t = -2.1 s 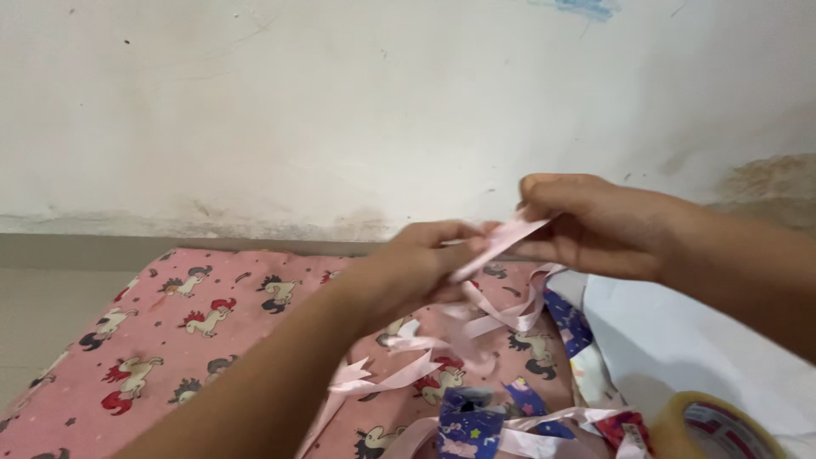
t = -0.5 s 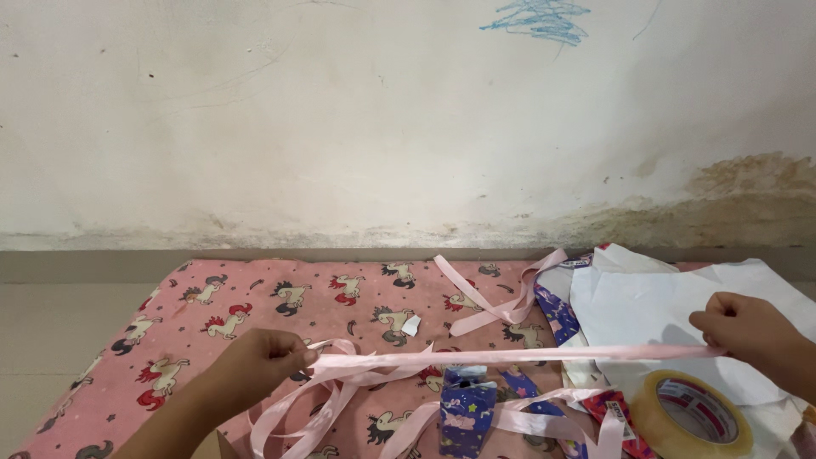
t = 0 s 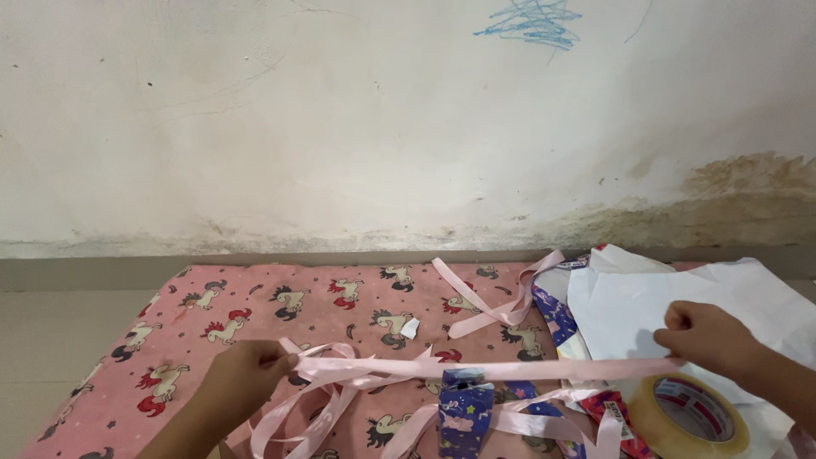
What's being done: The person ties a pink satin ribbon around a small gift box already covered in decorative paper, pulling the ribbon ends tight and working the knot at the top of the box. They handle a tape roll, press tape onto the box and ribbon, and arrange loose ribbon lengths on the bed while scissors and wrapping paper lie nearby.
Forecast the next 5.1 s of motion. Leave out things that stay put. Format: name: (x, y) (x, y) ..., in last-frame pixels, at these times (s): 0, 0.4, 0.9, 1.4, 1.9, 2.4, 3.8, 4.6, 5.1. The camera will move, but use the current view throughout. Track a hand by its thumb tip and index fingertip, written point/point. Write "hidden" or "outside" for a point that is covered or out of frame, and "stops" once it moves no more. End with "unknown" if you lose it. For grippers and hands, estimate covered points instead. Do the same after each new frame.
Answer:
pink satin ribbon: (491, 371) (429, 347) (484, 306) (473, 360) (483, 369) (485, 380) (488, 388) (475, 387) (479, 385)
left hand: (294, 355)/(289, 369) (403, 297)/(399, 309) (288, 273)/(294, 287) (360, 395)/(349, 321) (456, 415)/(459, 375) (460, 404)/(454, 387) (457, 397)/(477, 379) (462, 404)/(452, 390) (465, 401)/(453, 391)
right hand: (659, 339)/(678, 340) (475, 319)/(458, 265) (508, 300)/(517, 331) (497, 357)/(496, 371) (496, 378)/(484, 373) (503, 411)/(475, 376) (503, 406)/(511, 397) (486, 400)/(486, 388) (488, 397)/(489, 386)

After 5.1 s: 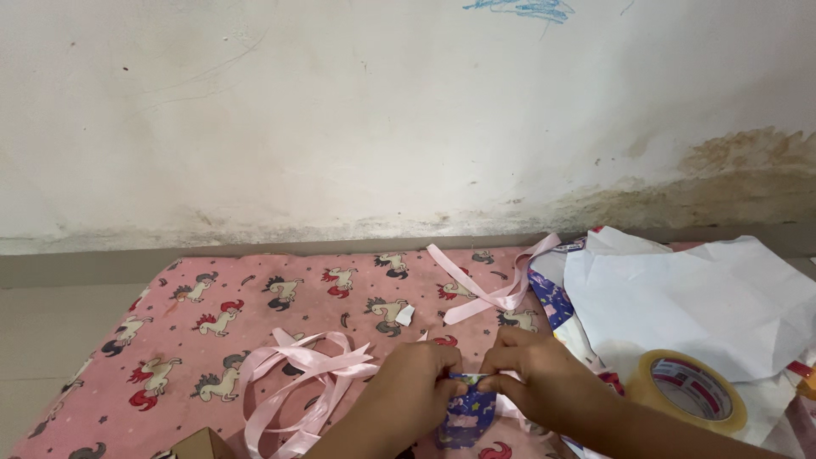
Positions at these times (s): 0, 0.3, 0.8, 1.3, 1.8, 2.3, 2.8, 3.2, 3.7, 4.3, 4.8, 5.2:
pink satin ribbon: (472, 376) (481, 376) (474, 376) (466, 374) (474, 379) (466, 349) (481, 381) (505, 420) (512, 419) (504, 415) stops
small gift box in blue patterned paper: (468, 413) (467, 415) (463, 418) (466, 423) (471, 406) (458, 407) (451, 368) (464, 413) stops
left hand: (457, 393)/(445, 382) (461, 395)/(450, 384) (461, 389)/(453, 388) (453, 389)/(449, 372) (459, 414)/(449, 395) (449, 363)/(442, 355) (466, 431)/(457, 418) (475, 449)/(468, 441) outside/(473, 458) outside/(465, 456) outside outside
right hand: (482, 389)/(483, 377) (484, 392)/(486, 376) (478, 392)/(492, 384) (480, 378)/(486, 390) (488, 393)/(493, 391) (475, 353)/(482, 361) (488, 432)/(475, 422) outside outside outside outside outside

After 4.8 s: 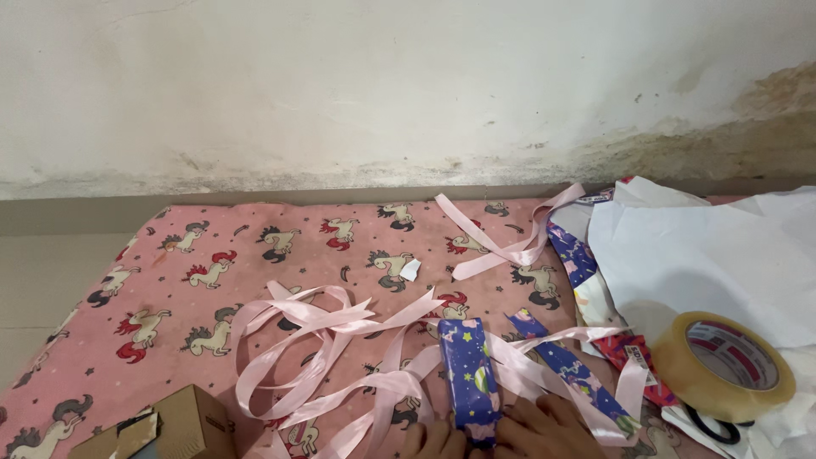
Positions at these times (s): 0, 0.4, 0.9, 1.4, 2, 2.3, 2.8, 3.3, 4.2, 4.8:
pink satin ribbon: (514, 382) (514, 381) (518, 384) (519, 383) (521, 383) (519, 383) (515, 430) (501, 439) (496, 440) (536, 429)
left hand: (481, 446)/(475, 439) (472, 449)/(461, 440) (470, 455)/(462, 440) (467, 454)/(457, 448) (466, 452)/(448, 431) (477, 447)/(453, 426) (478, 439)/(456, 410) (473, 451)/(461, 412) (474, 450)/(460, 434) (474, 445)/(453, 441)
right hand: (505, 458)/(507, 449) outside/(503, 447) (498, 457)/(502, 442) (515, 456)/(502, 442) (502, 448)/(491, 420) (499, 448)/(510, 424) (506, 444)/(526, 377) (509, 454)/(512, 427) (511, 455)/(508, 440) outside/(493, 453)

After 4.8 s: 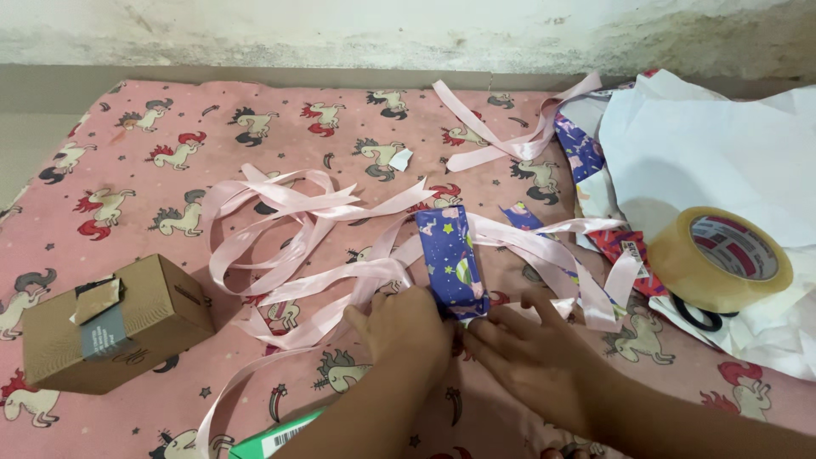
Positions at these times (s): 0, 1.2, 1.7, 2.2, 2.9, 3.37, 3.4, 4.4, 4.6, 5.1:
pink satin ribbon: (516, 312) (373, 286) (364, 288) (367, 282) (365, 286) (368, 284) (368, 284) (355, 286) (342, 295) (336, 298)
small gift box in blue patterned paper: (451, 260) (462, 254) (460, 255) (458, 247) (460, 250) (460, 250) (460, 250) (439, 239) (444, 229) (439, 212)
left hand: (450, 327)/(430, 323) (457, 335)/(453, 324) (462, 331)/(450, 328) (456, 316)/(449, 314) (457, 311)/(445, 312) (458, 301)/(434, 290) (458, 299)/(437, 289) (466, 292)/(430, 289) (466, 288)/(433, 250) (464, 252)/(447, 236)
right hand: (506, 367)/(470, 333) (495, 350)/(486, 343) (496, 348)/(495, 338) (488, 322)/(488, 312) (482, 303)/(493, 308) (481, 300)/(499, 305) (481, 300)/(499, 305) (490, 294)/(488, 285) (492, 286)/(479, 274) (474, 249)/(476, 240)

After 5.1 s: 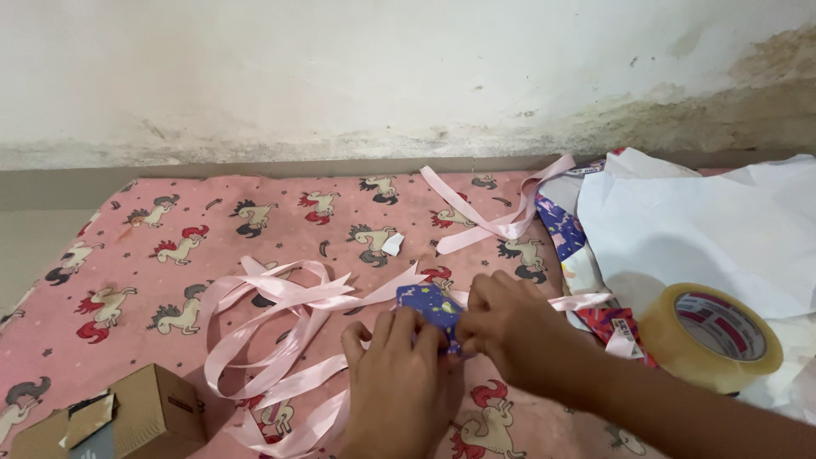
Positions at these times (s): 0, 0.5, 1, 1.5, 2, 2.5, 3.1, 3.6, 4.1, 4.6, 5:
pink satin ribbon: (331, 414) (440, 401) (503, 382) (504, 381) (506, 384) (504, 391) (420, 362) (502, 393) (435, 331) (407, 344) (401, 344)
small gift box in blue patterned paper: (431, 316) (484, 388) (471, 329) (465, 350) (471, 351) (458, 353) (466, 351) (468, 355) (452, 354) stops
left hand: (457, 358)/(439, 342) (459, 353)/(455, 346) (452, 347)/(441, 333) (451, 344)/(431, 338) (458, 337)/(431, 334) (446, 346)/(410, 328) (447, 345)/(421, 354) (455, 338)/(453, 328) (437, 349)/(427, 326) (410, 326)/(383, 346) (380, 338)/(366, 368)
right hand: (468, 351)/(469, 343) (481, 340)/(485, 340) (480, 327)/(471, 317) (470, 334)/(468, 324) (470, 330)/(473, 322) (462, 333)/(478, 325) (469, 331)/(469, 327) (474, 332)/(467, 334) (456, 338)/(447, 329) (443, 338)/(446, 324) (446, 335)/(448, 323)

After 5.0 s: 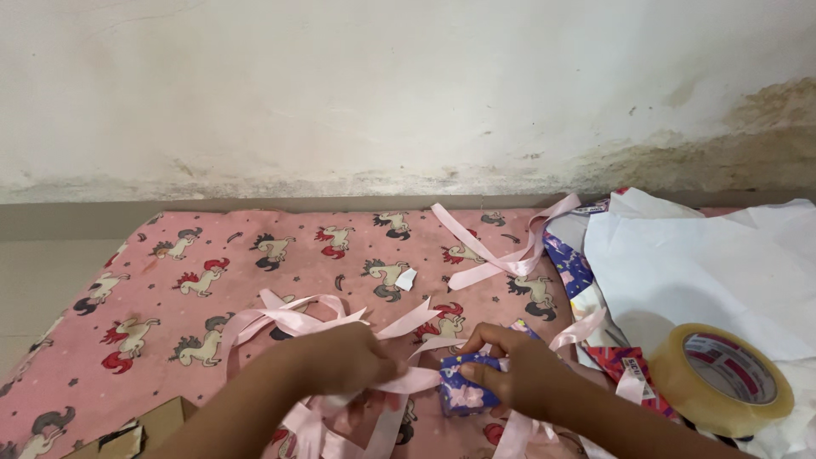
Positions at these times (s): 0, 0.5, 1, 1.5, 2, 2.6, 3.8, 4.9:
pink satin ribbon: (421, 380) (433, 377) (514, 435) (520, 429) (516, 427) (515, 429) (518, 429) (520, 419)
small gift box in blue patterned paper: (469, 385) (469, 385) (470, 385) (484, 384) (473, 387) (488, 392) (480, 386) (468, 387)
left hand: (401, 374)/(387, 403) (424, 391)/(418, 373) (468, 373)/(448, 335) (477, 384)/(461, 353) (465, 386)/(450, 361) (478, 410)/(473, 369) (467, 392)/(465, 369) (459, 374)/(411, 333)
right hand: (463, 372)/(464, 359) (464, 371)/(464, 359) (468, 369)/(464, 356) (488, 359)/(475, 361) (477, 367)/(461, 362) (495, 401)/(493, 368) (482, 390)/(489, 370) (474, 375)/(496, 342)

